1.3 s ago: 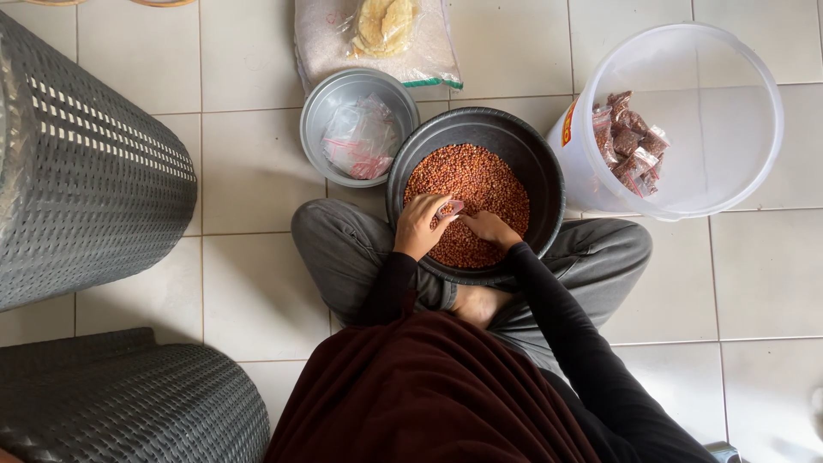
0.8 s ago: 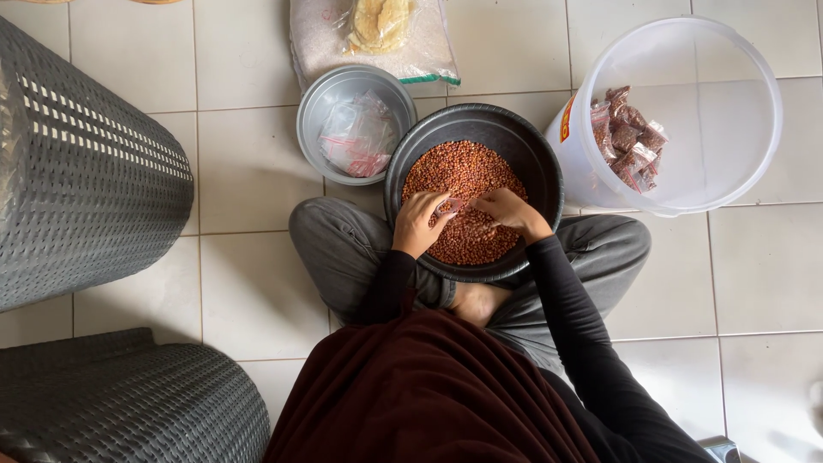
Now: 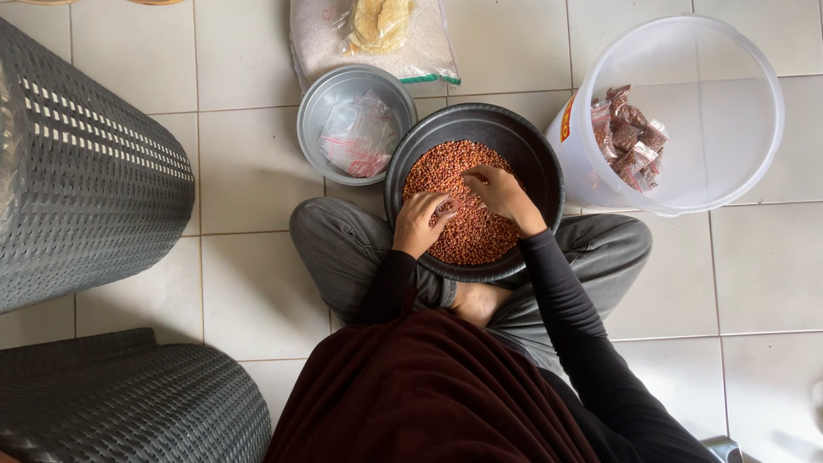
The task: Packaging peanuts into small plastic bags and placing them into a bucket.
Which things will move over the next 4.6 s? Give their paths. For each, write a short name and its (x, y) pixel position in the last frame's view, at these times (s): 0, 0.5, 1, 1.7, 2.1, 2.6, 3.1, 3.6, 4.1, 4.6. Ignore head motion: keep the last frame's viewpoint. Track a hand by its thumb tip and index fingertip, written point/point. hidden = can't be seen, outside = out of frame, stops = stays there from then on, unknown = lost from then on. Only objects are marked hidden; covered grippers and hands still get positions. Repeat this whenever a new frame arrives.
small clear plastic bag of peanuts: (444, 210) (447, 206) (449, 207) (445, 206) (444, 207) (447, 207) (448, 208) (445, 210) (444, 209) (462, 207)
left hand: (454, 214)/(450, 193) (454, 211)/(451, 192) (453, 212)/(451, 191) (450, 213)/(443, 179) (453, 212)/(442, 179) (455, 211)/(446, 180) (454, 213)/(449, 182) (455, 214)/(450, 181) (454, 211)/(449, 180) (461, 198)/(453, 160)
right hand: (465, 178)/(462, 176) (458, 205)/(469, 206) (451, 228)/(462, 237) (466, 186)/(477, 207) (457, 182)/(458, 189) (470, 200)/(478, 200) (449, 215)/(455, 223) (470, 183)/(474, 193) (467, 177)/(465, 179) (459, 223)/(452, 196)

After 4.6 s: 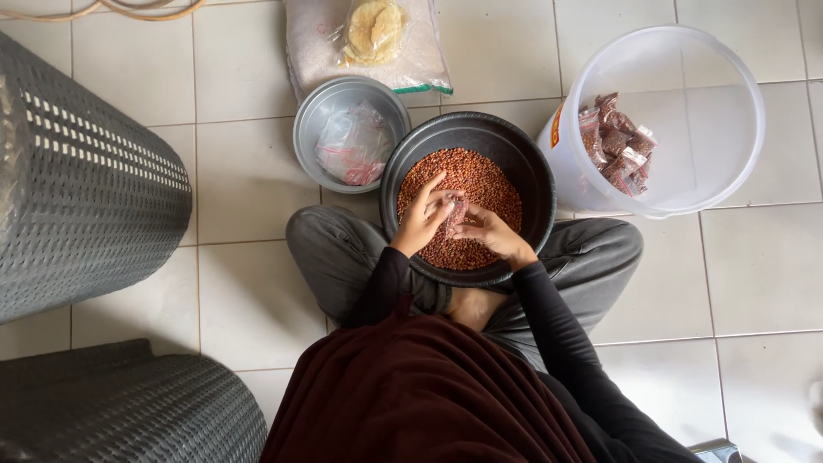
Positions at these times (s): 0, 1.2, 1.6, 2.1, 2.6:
small clear plastic bag of peanuts: (455, 215) (468, 214) (465, 222) (463, 226) (467, 232)
left hand: (453, 205)/(445, 169) (466, 204)/(465, 202) (469, 212)/(465, 204) (465, 208)/(462, 211) (465, 221)/(466, 218)
right hand: (453, 231)/(446, 205) (464, 214)/(468, 203) (470, 210)/(471, 211) (469, 211)/(468, 209) (469, 217)/(467, 216)

